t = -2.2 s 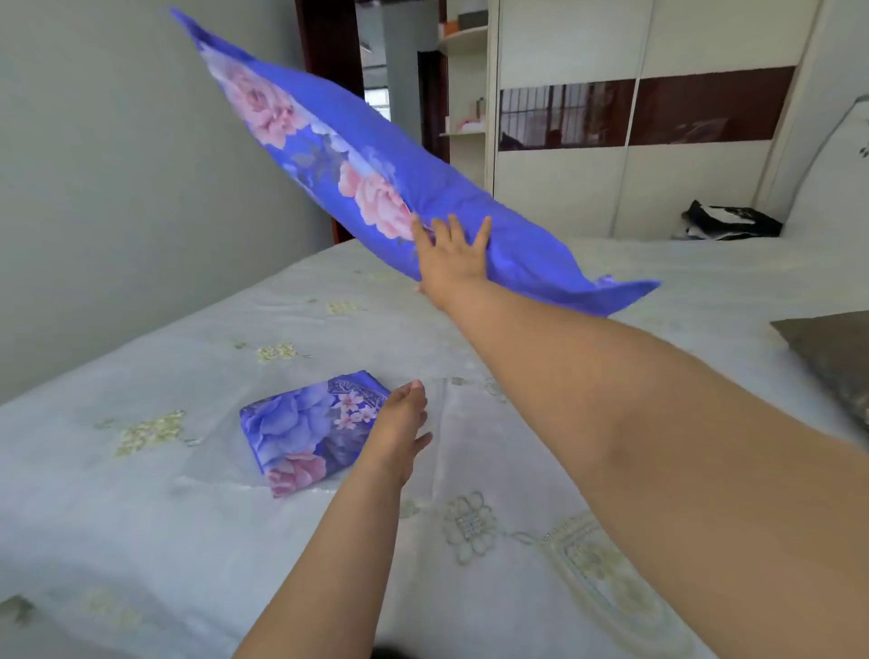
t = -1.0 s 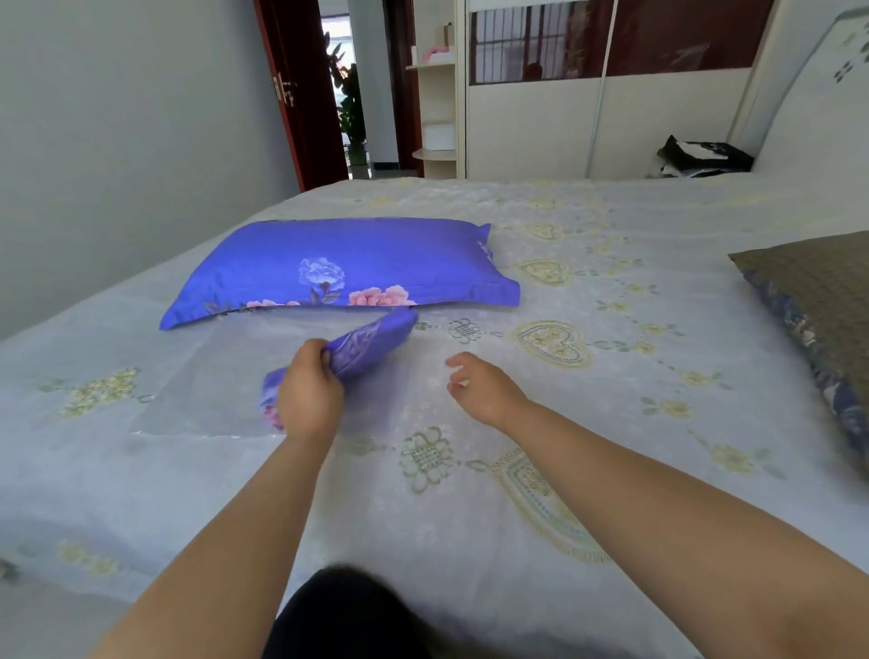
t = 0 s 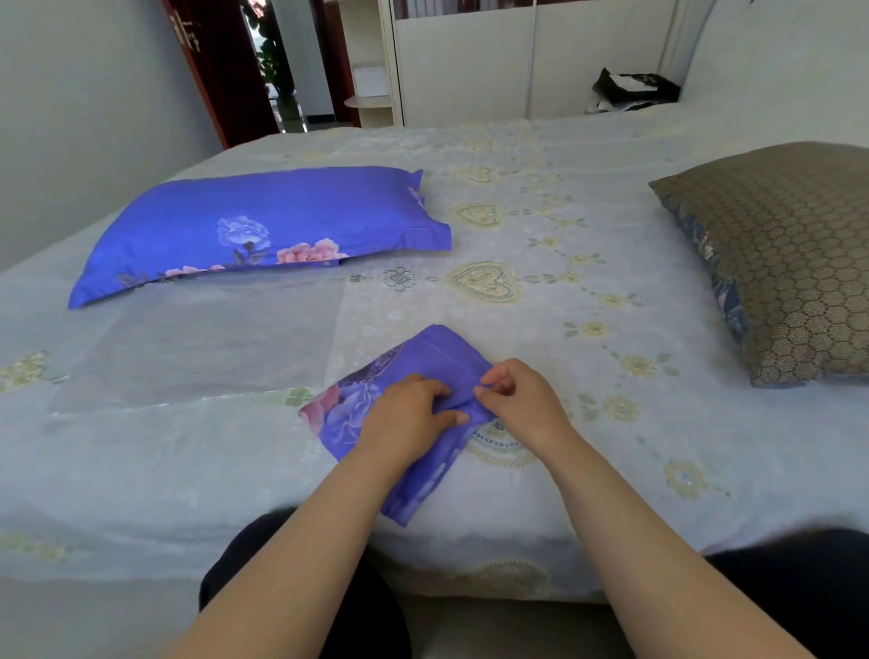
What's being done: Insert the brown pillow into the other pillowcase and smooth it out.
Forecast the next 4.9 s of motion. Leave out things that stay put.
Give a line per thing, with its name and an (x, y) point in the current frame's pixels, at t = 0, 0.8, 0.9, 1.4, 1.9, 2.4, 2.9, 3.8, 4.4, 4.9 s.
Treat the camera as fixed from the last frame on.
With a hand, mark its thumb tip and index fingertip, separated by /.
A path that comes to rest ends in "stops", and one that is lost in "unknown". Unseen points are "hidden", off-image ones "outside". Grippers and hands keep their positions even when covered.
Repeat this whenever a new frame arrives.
purple floral pillowcase: (405, 380) (421, 409) (422, 411) (456, 309) (475, 390) (470, 312) (457, 341) (445, 385) (397, 354) (388, 352)
left hand: (463, 408)/(451, 392) (416, 302)/(440, 289) (420, 291)/(439, 286) (178, 323)/(182, 321) (371, 385)/(289, 342) (296, 286)/(266, 275) (250, 333)/(250, 304) (431, 337)/(432, 354) (338, 274)/(369, 272) (315, 264)/(330, 263)
right hand: (478, 391)/(480, 383) (427, 346)/(431, 360) (430, 350)/(426, 357) (679, 227)/(692, 211) (545, 374)/(566, 363) (610, 264)/(655, 209) (540, 350)/(534, 344) (485, 365)/(477, 370) (447, 330)/(420, 305) (420, 348)/(437, 367)

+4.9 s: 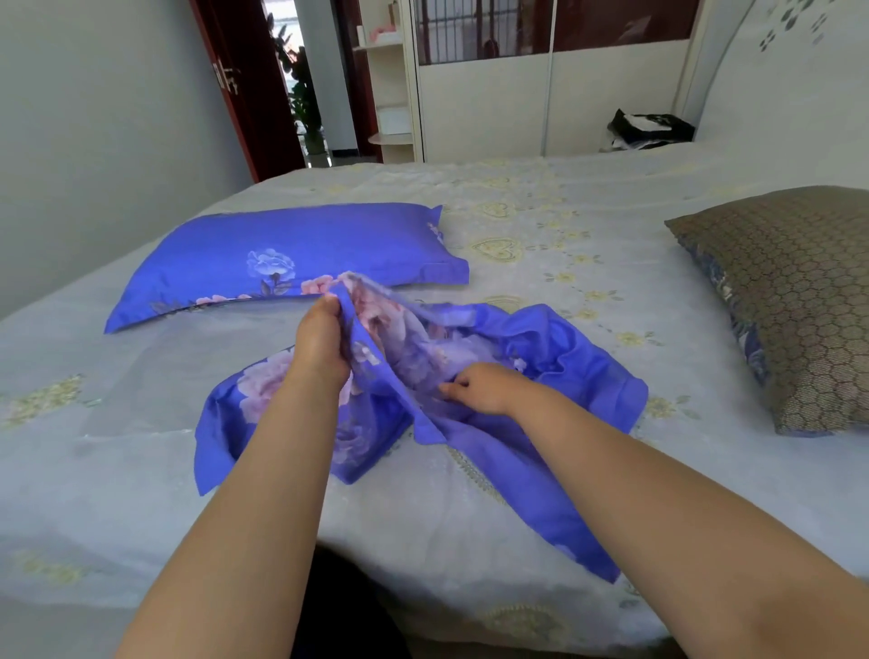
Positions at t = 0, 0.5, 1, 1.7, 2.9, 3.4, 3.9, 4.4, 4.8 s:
purple floral pillowcase: (407, 387) (364, 401) stops
brown patterned pillow: (801, 292) outside outside outside (801, 403) (804, 400) (790, 497) (800, 513) outside
left hand: (340, 300)/(355, 300) (526, 348)/(545, 341) (617, 317)/(605, 305) (710, 385)/(645, 356) (657, 477)/(624, 376) (617, 493)/(614, 394) (551, 489)/(568, 433) (547, 451)/(579, 359) (599, 458)/(629, 343)
right hand: (438, 383)/(454, 402) (764, 355)/(745, 397) (684, 355)/(679, 383) (844, 368)/outside (630, 346)/(637, 296) (637, 306)/(653, 316) (592, 404)/(621, 343) (603, 407)/(610, 340) (614, 403)/(617, 396)

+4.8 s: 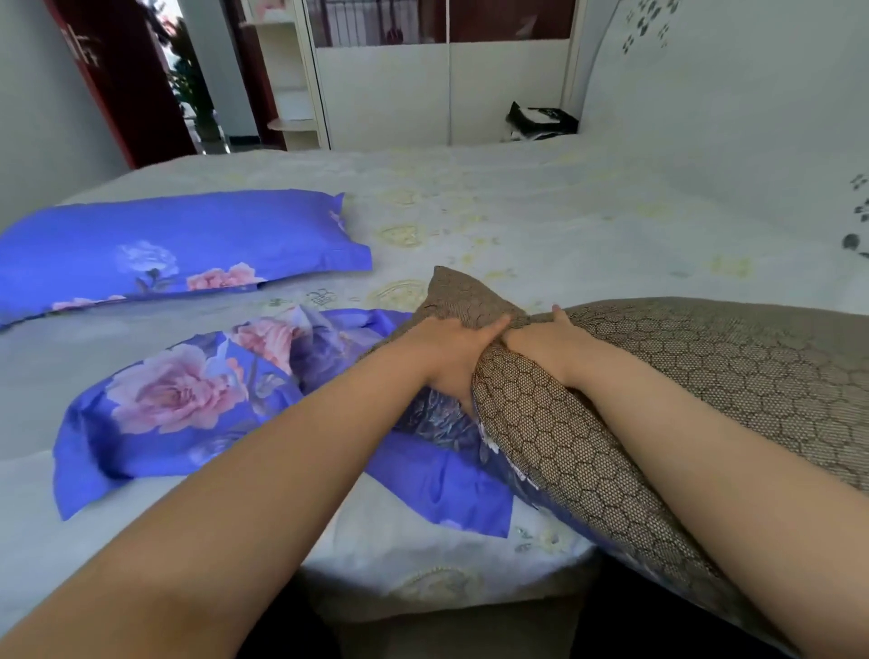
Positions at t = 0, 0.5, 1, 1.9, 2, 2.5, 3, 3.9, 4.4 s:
purple floral pillowcase: (244, 383) (244, 383) (244, 383) (244, 383) (244, 383) (303, 409) (205, 398) (228, 429) (233, 440)
brown patterned pillow: (679, 401) (603, 427) (684, 409) (699, 416) (705, 415) (656, 373) (562, 351) (560, 339) (576, 339)
left hand: (484, 416)/(507, 310) (481, 384)/(473, 355) (503, 400)/(542, 293) (480, 404)/(477, 366) (485, 414)/(479, 366) (301, 336)/(239, 324) (276, 373)/(279, 375) (297, 244)/(329, 224) (274, 231)/(272, 230)
right hand: (495, 365)/(500, 360) (494, 295)/(502, 310) (554, 270)/(529, 300) (466, 421)/(499, 357) (465, 427)/(494, 372) (512, 311)/(511, 296) (412, 331)/(421, 313) (388, 420)/(390, 416) (391, 436)/(383, 407)

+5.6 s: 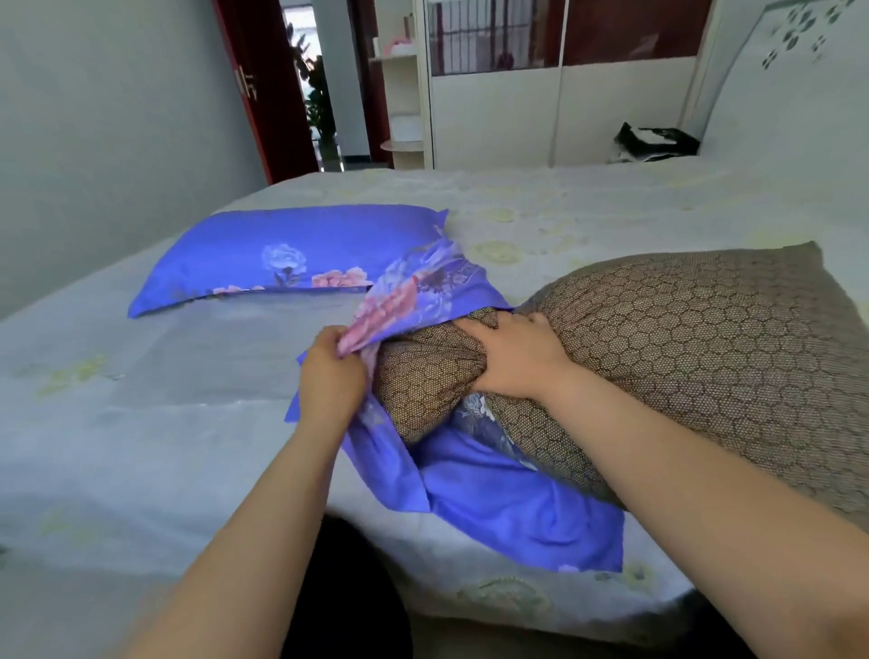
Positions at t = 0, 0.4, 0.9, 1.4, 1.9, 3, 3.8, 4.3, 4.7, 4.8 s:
purple floral pillowcase: (387, 442) (398, 322) (399, 459) (412, 440) (432, 430) (405, 312) (401, 357) (405, 399) (396, 413) (396, 405)
brown patterned pillow: (665, 367) (656, 359) (590, 462) (601, 466) (628, 462) (607, 433) (639, 449) (614, 500) (599, 489) (605, 481)
left hand: (361, 342)/(361, 341) (325, 410)/(336, 394) (324, 368)/(327, 373) (368, 352)/(381, 355) (404, 322)/(394, 314) (376, 337)/(376, 333) (457, 375)/(454, 366) (507, 478)/(506, 457) (416, 361)/(370, 281) (412, 354)/(394, 325)
right hand: (457, 388)/(457, 316) (455, 361)/(478, 330) (433, 333)/(481, 319) (460, 305)/(496, 303) (498, 274)/(513, 279) (384, 385)/(372, 346) (442, 407)/(425, 359) (473, 313)/(542, 255) (498, 319)/(516, 313) (501, 288)/(509, 276)

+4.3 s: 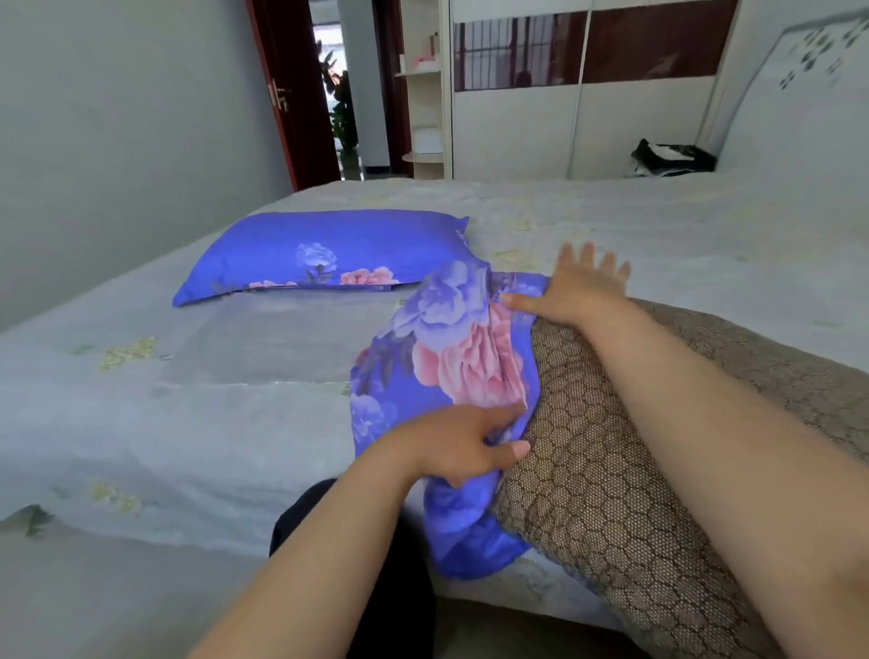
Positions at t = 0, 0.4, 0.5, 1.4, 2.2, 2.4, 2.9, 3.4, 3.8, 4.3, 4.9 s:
purple floral pillowcase: (441, 367) (430, 383) (431, 375) (445, 303) (456, 299) (464, 297) (476, 313) (502, 325) (514, 359) (517, 372) (543, 392)
brown patterned pillow: (625, 462) (612, 448) (618, 435) (627, 290) (614, 290) (626, 288) (662, 269) (698, 278) (676, 262) (646, 253) (589, 229)
left hand: (529, 441)/(528, 425) (447, 341)/(407, 269) (445, 333)/(427, 310) (454, 342)/(424, 323) (433, 324)/(434, 316) (423, 322)/(424, 313) (485, 366)/(478, 354) (564, 400)/(551, 402) (511, 323)/(480, 300) (517, 359)/(489, 347) (459, 352)/(437, 361)
right hand: (500, 300)/(563, 251) (523, 306)/(538, 302) (526, 276)/(534, 267) (508, 344)/(526, 349) (511, 311)/(501, 337) (567, 304)/(559, 323) (584, 264)/(586, 277) (616, 305)/(647, 330) (618, 338)/(640, 331) (454, 292)/(484, 268) (454, 322)/(472, 305)

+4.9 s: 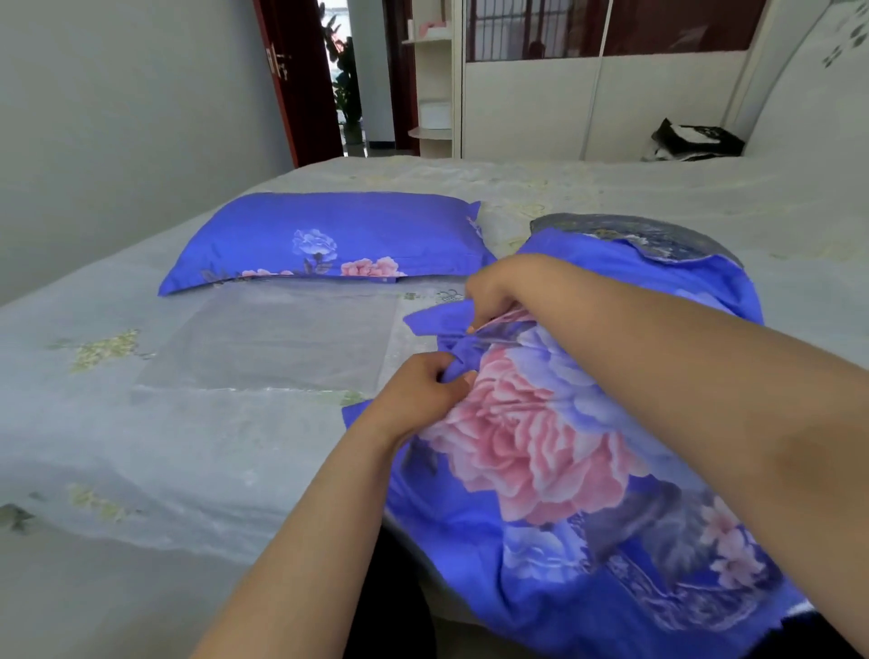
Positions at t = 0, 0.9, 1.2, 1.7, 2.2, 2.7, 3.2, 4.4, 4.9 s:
purple floral pillowcase: (570, 421) (533, 404) (513, 386) (530, 381) (517, 379) (514, 370) (514, 379) (496, 354) (491, 347)
brown patterned pillow: (645, 236) (708, 256) (737, 271) (758, 286) (752, 302) (761, 298) (777, 317) (745, 313) (724, 299)
left hand: (475, 373)/(449, 385) (384, 335)/(386, 355) (366, 354)/(360, 342) (562, 459)/(544, 453) (529, 475)/(520, 461) (533, 457)/(553, 451) (523, 489)/(530, 467) (486, 401)/(495, 383) (483, 398)/(491, 376)
right hand: (468, 332)/(488, 311) (551, 273)/(574, 253) (585, 269)/(620, 230) (730, 345)/(693, 381) (653, 369)/(628, 362) (640, 342)/(625, 334) (640, 416)/(684, 407) (552, 400)/(551, 416) (527, 394)/(529, 396)

